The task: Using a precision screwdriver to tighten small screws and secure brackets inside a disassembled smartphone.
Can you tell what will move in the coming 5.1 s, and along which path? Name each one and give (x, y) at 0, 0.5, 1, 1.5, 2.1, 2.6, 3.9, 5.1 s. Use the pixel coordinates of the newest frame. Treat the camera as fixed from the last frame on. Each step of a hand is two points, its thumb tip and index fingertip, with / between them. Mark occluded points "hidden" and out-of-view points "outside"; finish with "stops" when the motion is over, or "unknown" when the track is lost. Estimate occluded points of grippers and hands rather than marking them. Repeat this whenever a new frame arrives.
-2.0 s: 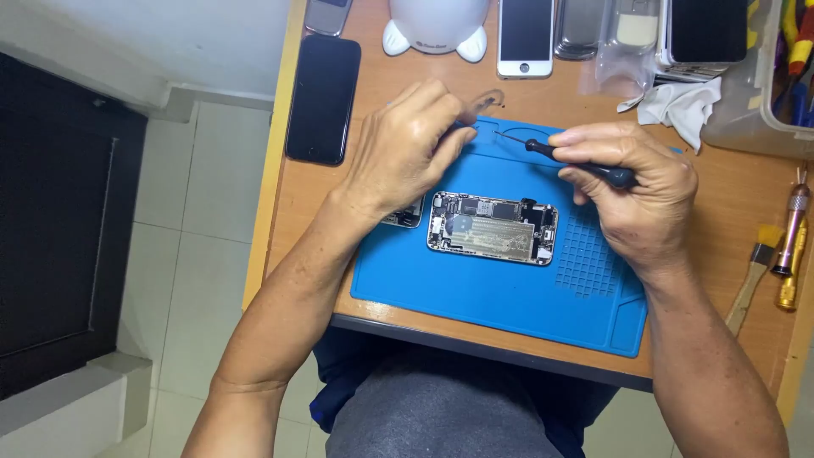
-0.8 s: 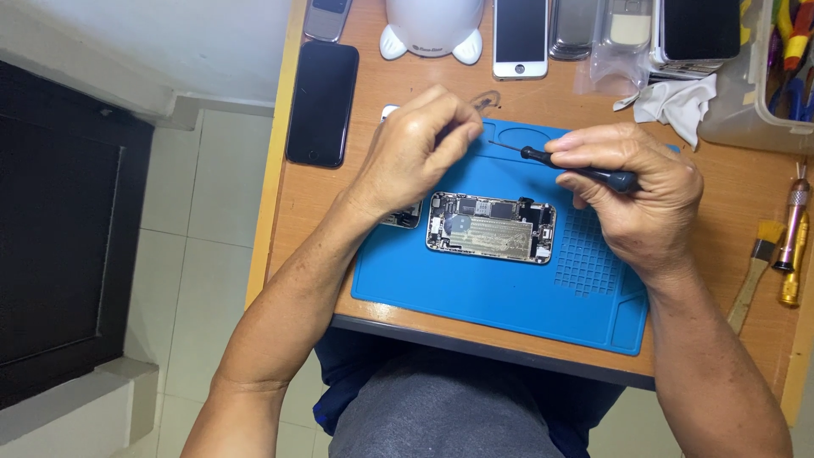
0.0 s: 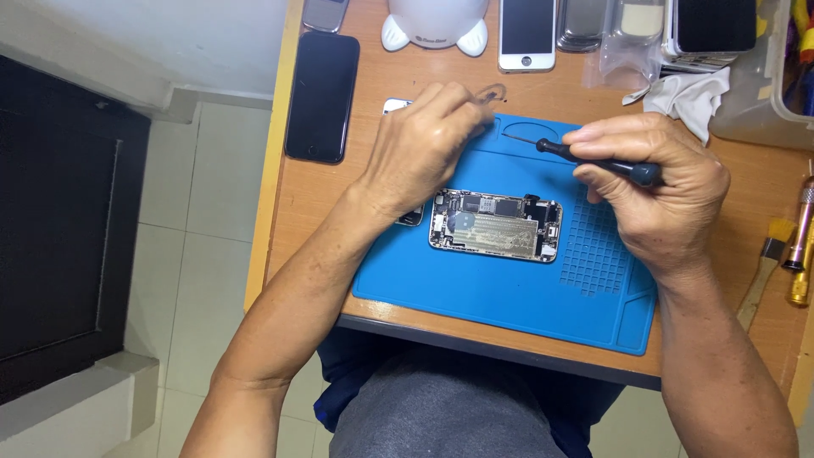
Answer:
black precision screwdriver: (590, 159) (587, 160) (587, 160) (582, 158) (566, 153) (563, 152) (553, 151) (536, 146)
left hand: (477, 117)/(481, 115) (475, 118)/(480, 117) (413, 100)/(431, 107) (428, 123)/(450, 129) (428, 117)/(460, 113) (431, 99)/(441, 93) (426, 110)/(446, 111) (432, 112)/(450, 124)
right hand: (569, 160)/(580, 149) (567, 162)/(578, 149) (570, 161)/(584, 151) (574, 162)/(580, 149) (560, 165)/(562, 148) (556, 165)/(558, 148) (551, 165)/(552, 146) (534, 162)/(532, 140)

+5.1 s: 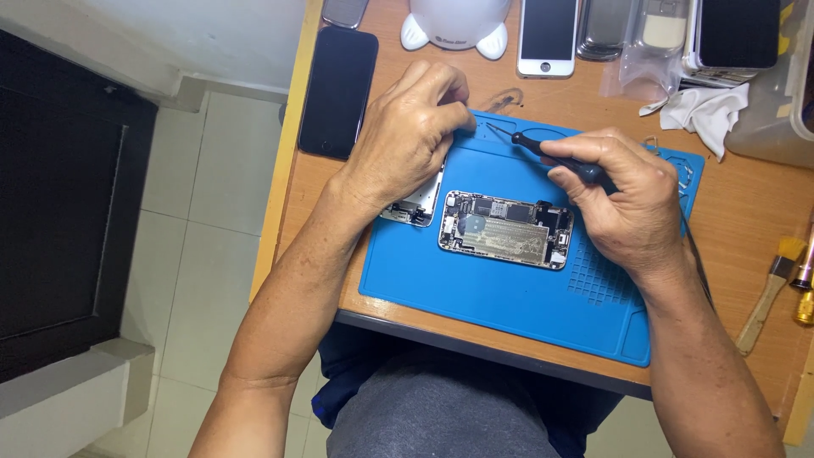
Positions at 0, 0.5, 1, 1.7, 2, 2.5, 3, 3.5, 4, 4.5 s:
black precision screwdriver: (552, 153) (547, 151) (580, 143) (591, 142) (588, 144) (600, 148) (606, 156) (603, 149) (580, 152) (574, 153)
left hand: (449, 114)/(466, 127) (455, 111)/(471, 123) (473, 104)/(478, 107) (488, 112)/(494, 129) (490, 116)/(493, 128) (490, 109)/(494, 132) (497, 119)/(500, 142) (486, 123)/(471, 123) (443, 112)/(448, 124) (448, 128)/(462, 135)
right hand: (549, 168)/(548, 146) (544, 167)/(544, 147) (590, 150)/(586, 131) (600, 150)/(596, 129) (597, 151)/(593, 130) (616, 158)/(606, 137) (623, 168)/(614, 144) (614, 159)/(608, 138) (582, 161)/(580, 141) (575, 163)/(574, 143)

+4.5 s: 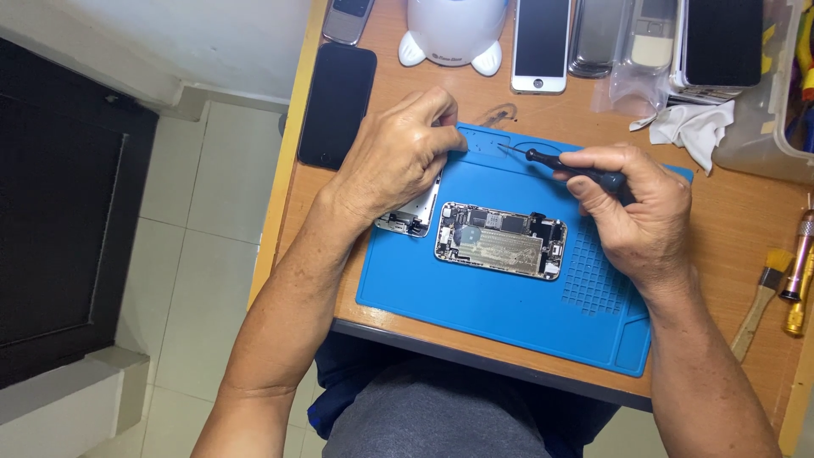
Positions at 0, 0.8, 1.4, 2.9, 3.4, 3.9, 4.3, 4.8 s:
left hand: (445, 140)/(459, 147) (447, 124)/(451, 126) (445, 118)/(443, 126) (446, 127)/(470, 129) (450, 119)/(446, 127) (451, 141)/(474, 142) (451, 132)/(469, 134) (439, 121)/(452, 132)
right hand: (568, 175)/(567, 156) (566, 178)/(565, 157) (562, 181)/(561, 161) (568, 177)/(568, 159) (567, 179)/(565, 160) (563, 180)/(561, 161) (565, 180)/(565, 161) (557, 188)/(554, 166)

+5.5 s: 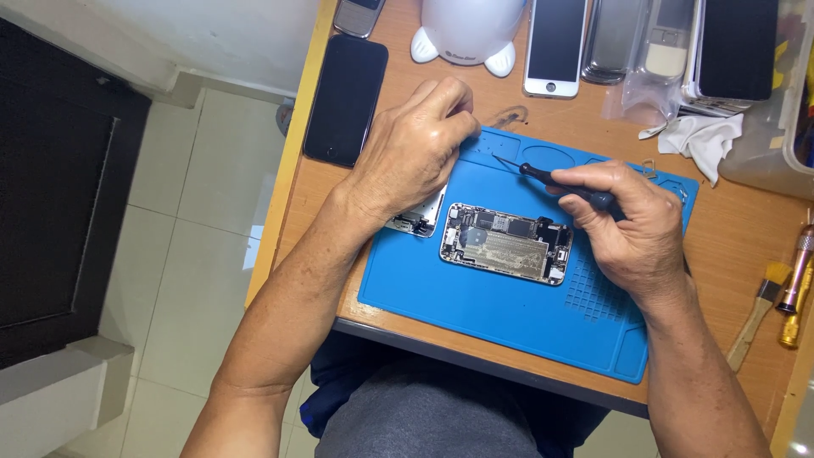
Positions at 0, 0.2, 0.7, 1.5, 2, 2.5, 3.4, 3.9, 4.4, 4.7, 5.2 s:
black precision screwdriver: (560, 183) (563, 182) (593, 173) (595, 174) (612, 174) (605, 182) (599, 184) (627, 202) (613, 228) (603, 225) (600, 225)
left hand: (462, 122)/(464, 133) (453, 125)/(469, 127) (492, 130)/(497, 147) (503, 145)/(501, 159) (499, 132)/(507, 149) (501, 138)/(504, 159) (501, 143)/(504, 165) (500, 159)/(499, 162) (496, 190)/(492, 191) stops
right hand: (559, 198)/(558, 175) (562, 197)/(561, 174) (605, 183)/(599, 165) (606, 185)/(600, 164) (627, 188)/(621, 165) (615, 195)/(611, 173) (611, 195)/(608, 174) (645, 208)/(637, 194) (625, 217)/(613, 225) (613, 216)/(602, 221) (608, 217)/(599, 224)

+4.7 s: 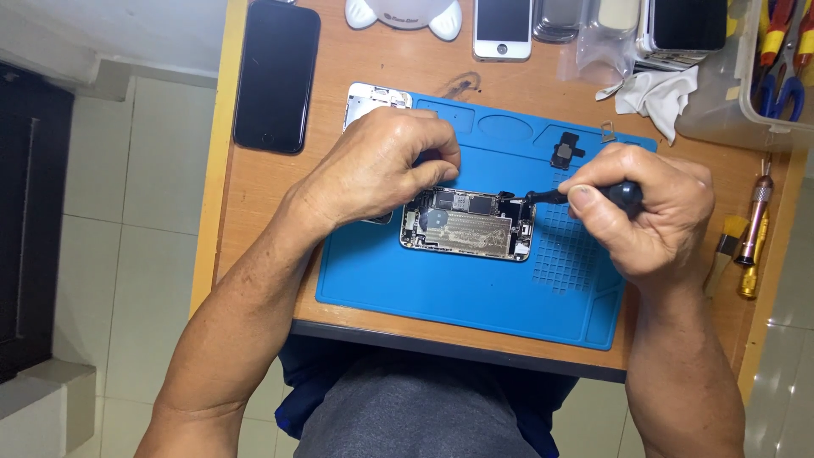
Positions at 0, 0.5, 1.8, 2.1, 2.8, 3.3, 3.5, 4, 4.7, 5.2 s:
black precision screwdriver: (566, 196) (563, 196) (557, 207) (555, 222) (561, 208) (555, 207) (559, 204) (569, 197) (566, 197) (561, 200)
left hand: (453, 169)/(448, 170) (453, 168)/(448, 169) (450, 187)/(448, 182) stops
right hand: (576, 186)/(565, 193) (570, 187)/(562, 195) (553, 205)/(554, 208) (552, 225)/(549, 224) (543, 209)/(554, 207) (540, 203)/(545, 199) (530, 193)/(568, 202) (527, 177)/(577, 199) (532, 192)/(560, 197) (540, 202)/(538, 187)

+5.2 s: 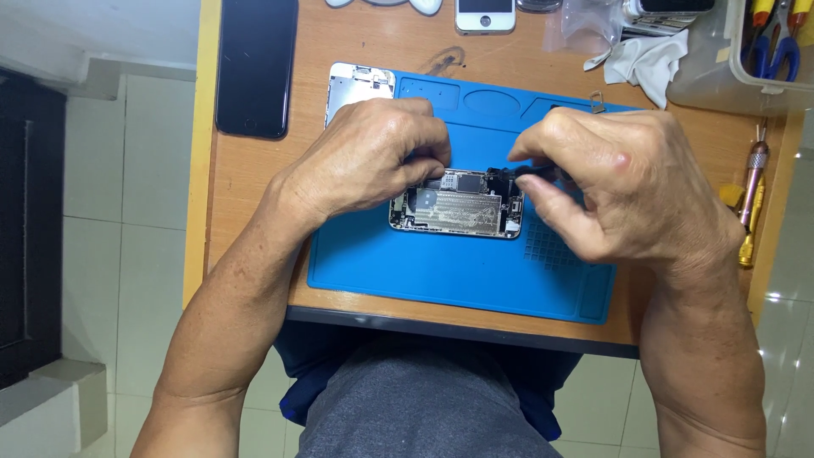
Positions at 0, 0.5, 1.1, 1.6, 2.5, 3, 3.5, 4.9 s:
black precision screwdriver: (547, 173) (549, 172) (557, 167) (554, 166) (548, 176) (548, 171) (552, 171) (560, 235)
left hand: (437, 164)/(439, 162) (436, 164)/(437, 163) (436, 164)/(438, 162) (435, 162)/(438, 162) (433, 162)/(438, 160) (433, 161)/(436, 160) (432, 162)/(438, 160) (456, 190)/(472, 180)
right hand: (526, 176)/(524, 160) (520, 170)/(539, 173) (522, 164)/(545, 166) (521, 165)/(542, 167) (492, 162)/(561, 178) (499, 162)/(556, 171) (509, 166)/(554, 167) (540, 257)/(539, 238)

